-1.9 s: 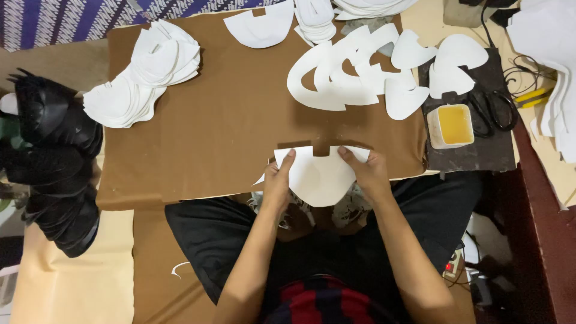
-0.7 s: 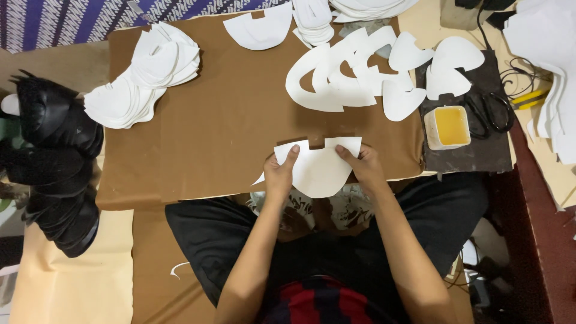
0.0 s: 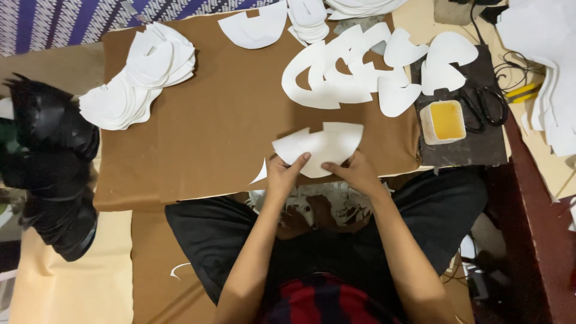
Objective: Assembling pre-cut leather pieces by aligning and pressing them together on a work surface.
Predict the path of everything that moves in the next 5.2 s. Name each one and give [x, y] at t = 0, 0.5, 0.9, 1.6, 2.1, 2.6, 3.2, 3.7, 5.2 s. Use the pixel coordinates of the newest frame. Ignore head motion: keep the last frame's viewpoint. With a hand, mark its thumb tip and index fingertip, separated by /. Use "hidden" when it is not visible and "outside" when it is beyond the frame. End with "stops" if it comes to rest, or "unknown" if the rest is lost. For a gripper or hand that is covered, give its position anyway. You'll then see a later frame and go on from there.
white notched half-round piece: [319, 151] [317, 146] [317, 147] [314, 148] [314, 148] [315, 148] [315, 146] [316, 147] [261, 29]
small white notched triangular piece: [402, 50] [402, 50] [402, 50] [402, 50] [402, 50] [402, 50] [402, 50] [402, 50] [413, 33]
left hand: [312, 152]/[307, 151] [319, 157]/[310, 147] [315, 154]/[310, 154] [297, 141]/[297, 142] [298, 139]/[297, 145] [297, 139]/[296, 146] [296, 138]/[297, 144] [296, 139]/[299, 145] [305, 130]/[307, 122]
right hand: [320, 165]/[322, 153] [319, 167]/[321, 155] [319, 167]/[320, 154] [323, 158]/[323, 151] [323, 157]/[323, 153] [323, 157]/[323, 152] [323, 157]/[322, 151] [326, 156]/[326, 148] [383, 52]/[405, 42]

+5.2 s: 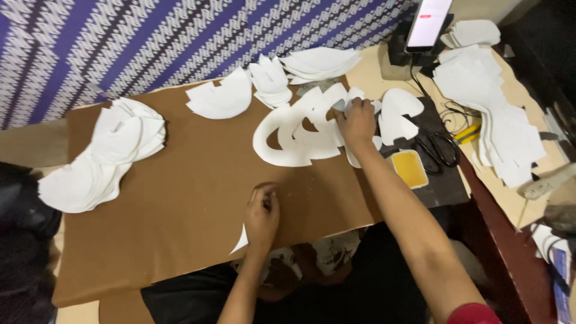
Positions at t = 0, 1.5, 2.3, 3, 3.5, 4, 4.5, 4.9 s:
small white notched triangular piece: [358, 102] [297, 221] stops
white U-shaped piece: [301, 131] [298, 142] [309, 212] [300, 223] [300, 221] [298, 214] stops
left hand: [274, 194]/[275, 186] [287, 138]/[294, 123] [315, 206]/[314, 207] [291, 216]/[285, 218] [304, 233]/[295, 223] [292, 225]/[286, 222] [292, 224]/[280, 227] [292, 222]/[278, 225]
right hand: [337, 112]/[355, 103] [304, 141]/[307, 134] [325, 211]/[325, 207] [316, 218]/[323, 215] [309, 235]/[313, 215] [307, 224]/[312, 200] [308, 221]/[312, 202] [308, 223]/[312, 206]

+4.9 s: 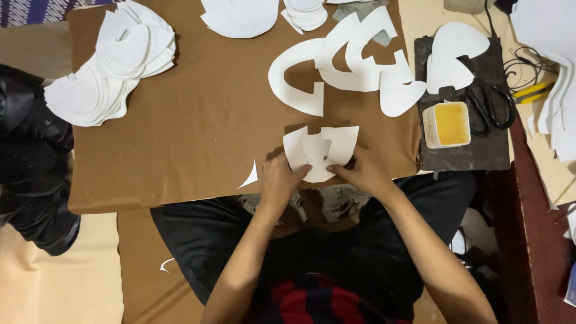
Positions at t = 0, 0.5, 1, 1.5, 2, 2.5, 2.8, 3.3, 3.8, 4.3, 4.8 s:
small white notched triangular piece: [315, 148] [315, 148] [315, 148] [303, 154] [298, 157] [298, 155] [295, 155] [294, 155] [295, 154] [299, 150] [299, 146]
left hand: [308, 163]/[293, 165] [309, 167]/[292, 156] [308, 165]/[288, 144] [337, 195]/[323, 169] [333, 192]/[324, 168] [336, 179]/[326, 160] [335, 175]/[326, 159] [337, 170]/[328, 166] [336, 167]/[331, 149] [345, 165]/[334, 152] [348, 168]/[335, 154]
right hand: [327, 166]/[333, 149] [326, 164]/[335, 151] [323, 162]/[334, 152] [320, 164]/[330, 145] [338, 163]/[336, 152] [334, 150]/[336, 137] [334, 152]/[333, 132] [345, 152]/[342, 144] [333, 143]/[334, 131] [332, 130]/[335, 123] [323, 131]/[336, 121]

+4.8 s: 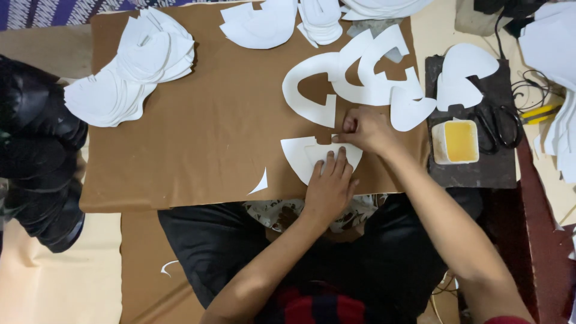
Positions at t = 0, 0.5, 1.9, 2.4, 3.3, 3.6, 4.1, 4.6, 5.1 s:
left hand: [359, 179]/[346, 164] [346, 185]/[348, 160] [339, 188]/[334, 164] [317, 171]/[322, 143] [323, 170]/[332, 150] [319, 176]/[340, 165] [325, 172]/[334, 170] [322, 173]/[339, 173] [323, 172]/[337, 174]
right hand: [335, 141]/[348, 132] [339, 143]/[346, 120] [337, 142]/[338, 146] [337, 153]/[344, 149] [346, 155]/[349, 150] [348, 168]/[347, 152] [356, 167]/[352, 159] [357, 180]/[351, 179] [342, 204]/[340, 194]

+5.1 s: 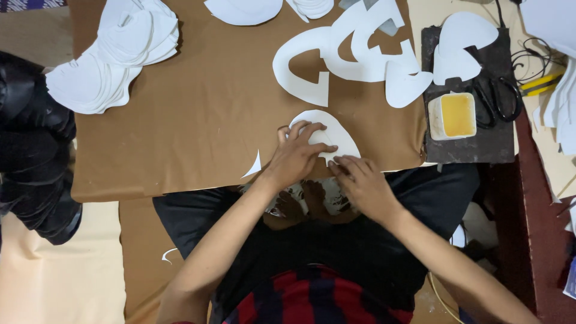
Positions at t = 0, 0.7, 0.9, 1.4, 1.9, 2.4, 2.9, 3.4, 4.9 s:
small white notched triangular piece: [320, 140] [317, 141] [316, 144] [320, 157] [319, 154] [314, 144] [313, 132] [316, 140] [319, 140]
white U-shaped piece: [321, 137] [317, 138] [316, 141] [320, 154] [319, 151] [314, 141] [313, 130] [316, 137] [319, 137]
left hand: [316, 150]/[331, 152] [302, 136]/[282, 108] [304, 132]/[295, 126] [315, 140]/[311, 146] [314, 141]/[307, 142] [303, 140]/[291, 149] [309, 160]/[296, 144] [308, 144]/[300, 147] [307, 146]/[314, 126]
right hand: [336, 183]/[334, 172] [336, 143]/[350, 128] [322, 126]/[331, 113] [317, 143]/[319, 132] [321, 130]/[323, 126] [323, 133]/[330, 131] [315, 153]/[324, 124] [323, 149]/[336, 145] [319, 121]/[335, 122]

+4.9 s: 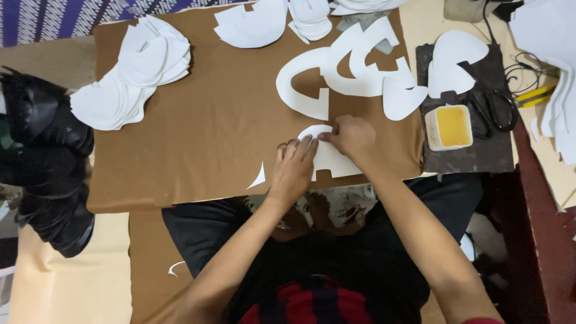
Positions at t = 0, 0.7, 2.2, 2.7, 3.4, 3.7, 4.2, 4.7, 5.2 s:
small white notched triangular piece: [321, 154] [325, 155] [319, 154] [318, 155] [313, 155] [316, 157] [313, 151] stops
left hand: [311, 160]/[316, 140] [320, 162]/[326, 142] [348, 207]/[335, 175] [351, 199]/[344, 163] [330, 176]/[319, 171] [336, 185]/[335, 167] [319, 187]/[334, 169] [329, 181]/[333, 168] [329, 176]/[332, 168]
right hand: [321, 136]/[337, 136] [339, 158]/[354, 162] [342, 164]/[350, 160] [330, 144]/[342, 144] [331, 144]/[345, 148] [336, 156]/[353, 169] [329, 148]/[347, 150] [326, 155]/[340, 159] [331, 159]/[345, 169]

